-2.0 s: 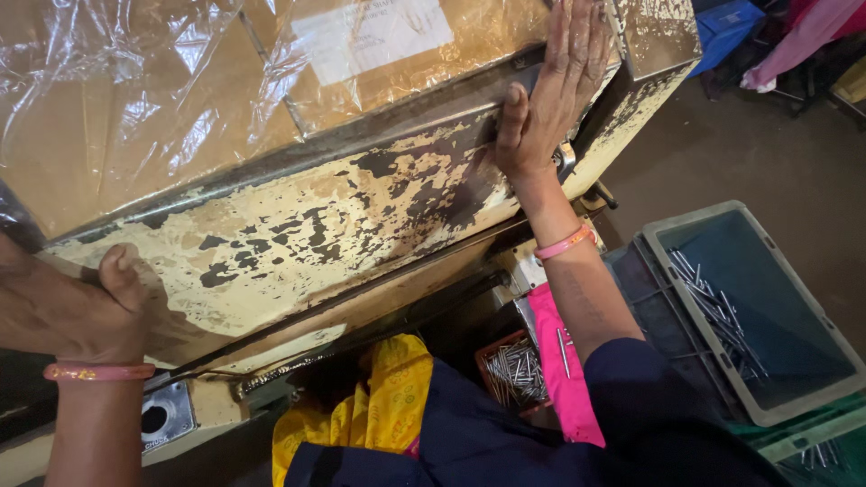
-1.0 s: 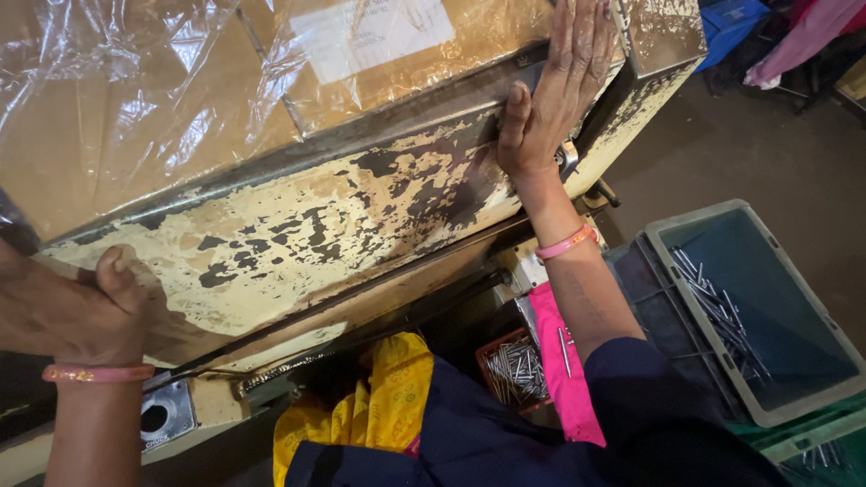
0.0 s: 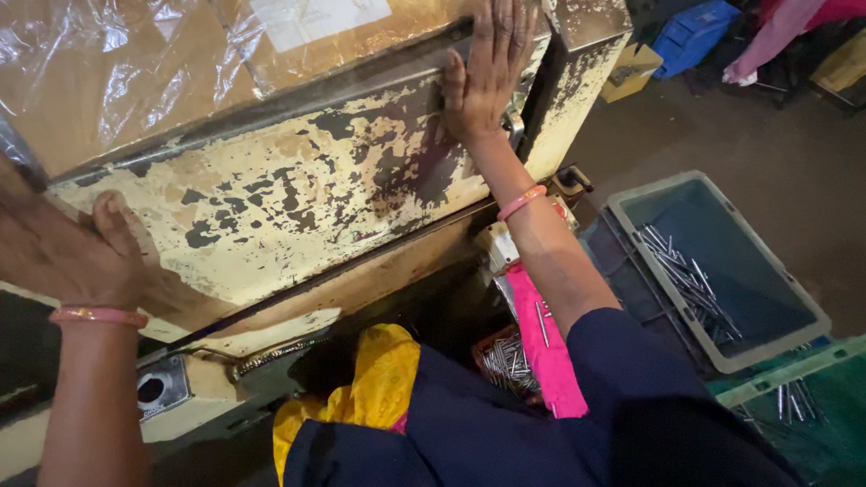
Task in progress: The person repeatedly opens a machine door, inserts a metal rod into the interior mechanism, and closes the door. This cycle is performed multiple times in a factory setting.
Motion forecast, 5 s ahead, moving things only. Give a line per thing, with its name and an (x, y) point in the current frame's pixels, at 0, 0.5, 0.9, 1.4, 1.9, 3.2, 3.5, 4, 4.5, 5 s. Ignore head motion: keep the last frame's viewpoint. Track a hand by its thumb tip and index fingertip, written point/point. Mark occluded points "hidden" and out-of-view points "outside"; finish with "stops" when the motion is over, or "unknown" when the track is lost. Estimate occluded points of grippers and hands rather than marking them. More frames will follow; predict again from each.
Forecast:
cream sliding machine door with peeling paint: (291, 160) (291, 160) (291, 160) (291, 160) (291, 160) (8, 297) outside outside outside outside
short steel rod: hidden hidden hidden hidden hidden (454, 195) (378, 170) (315, 156) (318, 183) (265, 103)
left hand: (107, 195)/(30, 180) (97, 209)/(35, 194) (121, 223)/(104, 239) (470, 175)/(455, 143) (519, 153)/(518, 158) (226, 266)/(239, 290) (198, 281)/(212, 301) (206, 286)/(220, 303) stops
right hand: (458, 54)/outside (456, 55)/(486, 1) (520, 112)/(527, 89) (576, 320)/(582, 314) (580, 316)/(571, 300) (456, 196)/(456, 188) (388, 171)/(380, 161) (316, 153)/(308, 156) (323, 185)/(312, 180) (267, 98)/(264, 98)

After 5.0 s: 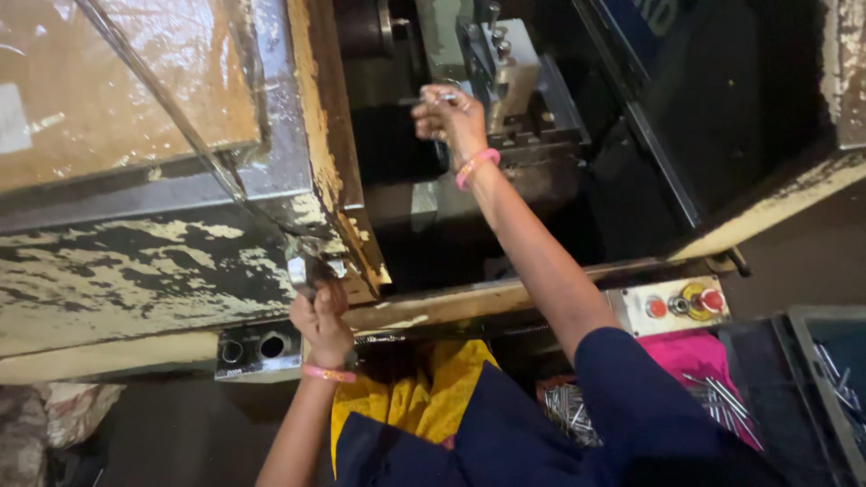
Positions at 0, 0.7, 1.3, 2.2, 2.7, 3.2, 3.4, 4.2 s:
cream sliding machine door with peeling paint: (108, 237) (78, 242) (92, 247) (108, 267) (68, 258) stops
short steel rod: (426, 99) (434, 28) (406, 29) hidden hidden hidden hidden hidden
short steel rod: (402, 22) (409, 22) (412, 58) hidden hidden hidden hidden hidden
left hand: (323, 290)/(332, 302) (325, 311)/(332, 310) (314, 320)/(314, 303) (328, 331)/(330, 325) (249, 315)/(237, 313) (233, 354)/(227, 362) (239, 379)/(242, 383) (221, 387)/(221, 369)
right hand: (430, 95)/(426, 93) (420, 18)/(432, 12) (427, 21)/(411, 20) (392, 15)/(396, 28) (389, 25)/(387, 43) (400, 17)/(400, 29) (409, 20)/(410, 30) (386, 34)/(378, 48)

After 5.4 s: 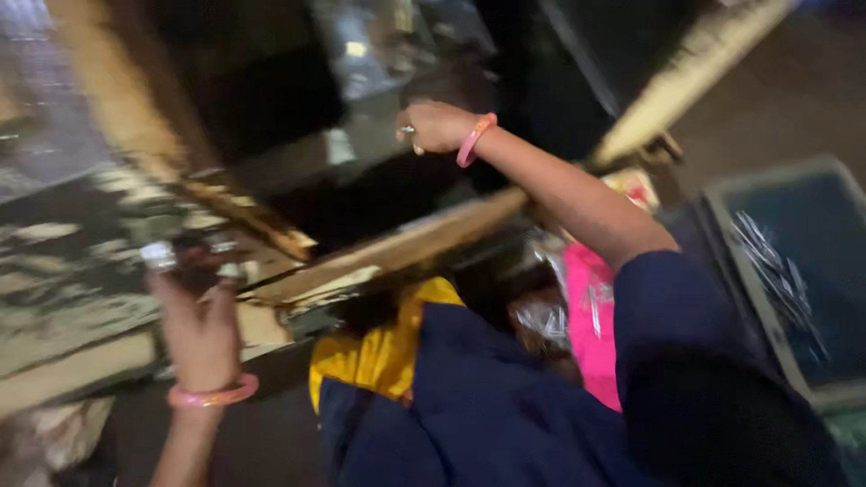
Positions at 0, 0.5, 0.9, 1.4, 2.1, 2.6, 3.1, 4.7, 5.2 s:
cream sliding machine door with peeling paint: (47, 230) (183, 218) (235, 174) (293, 141) stops
left hand: (226, 289)/(197, 261) (256, 269)/(183, 237) (393, 234)/(323, 181) (544, 186)/(487, 121) (244, 170)/(138, 120) (92, 189)/(28, 168) (117, 193)/outside unknown
right hand: (419, 143)/(407, 138) (745, 206)/(742, 203) (610, 254)/(597, 228) (577, 270)/(575, 245) (531, 106)/(571, 30) (482, 34)/outside (483, 23)/outside unknown

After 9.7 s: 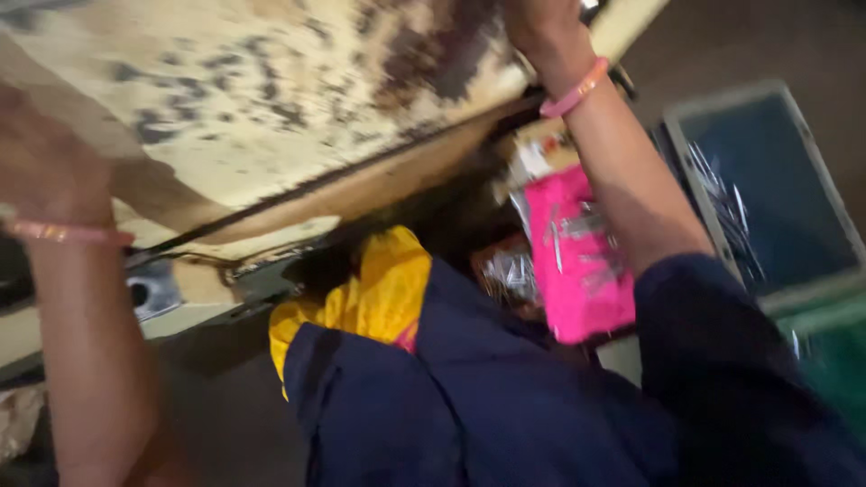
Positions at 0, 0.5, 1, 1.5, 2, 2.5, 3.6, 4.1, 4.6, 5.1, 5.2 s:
cream sliding machine door with peeling paint: (257, 54) (257, 54) (249, 70) (211, 95) outside outside outside outside outside outside outside
short steel rod: hidden hidden hidden hidden hidden hidden outside outside outside (243, 4) (243, 8)
short steel rod: hidden hidden hidden (553, 178) (422, 120) outside outside outside outside stops

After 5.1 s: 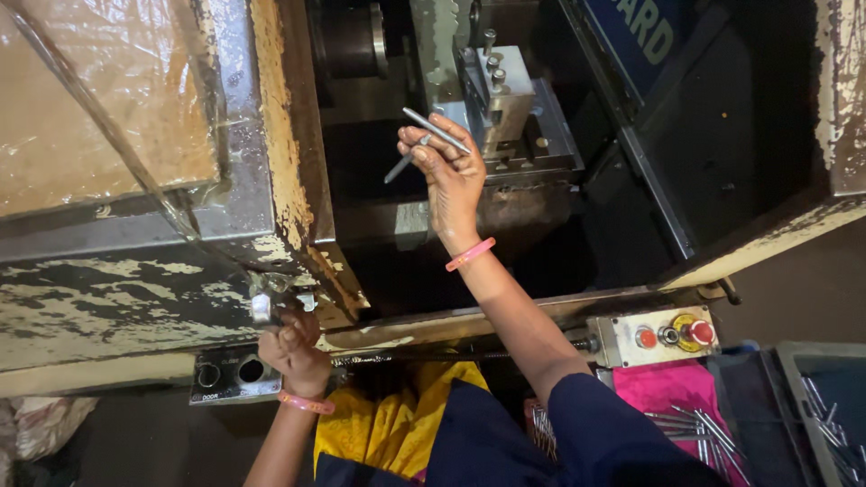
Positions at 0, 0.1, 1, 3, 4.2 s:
cream sliding machine door with peeling paint: (84, 271) (87, 269) (116, 264) (72, 285) (72, 285)
short steel rod: (406, 160) (404, 163) (417, 103) hidden (403, 60)
short steel rod: (436, 131) (434, 132) (408, 69) hidden hidden
left hand: (285, 328)/(302, 340) (285, 329)/(304, 334) (277, 338)/(293, 330) (194, 411)/(205, 427) (218, 370)/(192, 365)
right hand: (422, 147)/(433, 117) (421, 147)/(432, 117) (437, 70)/(415, 67) unknown

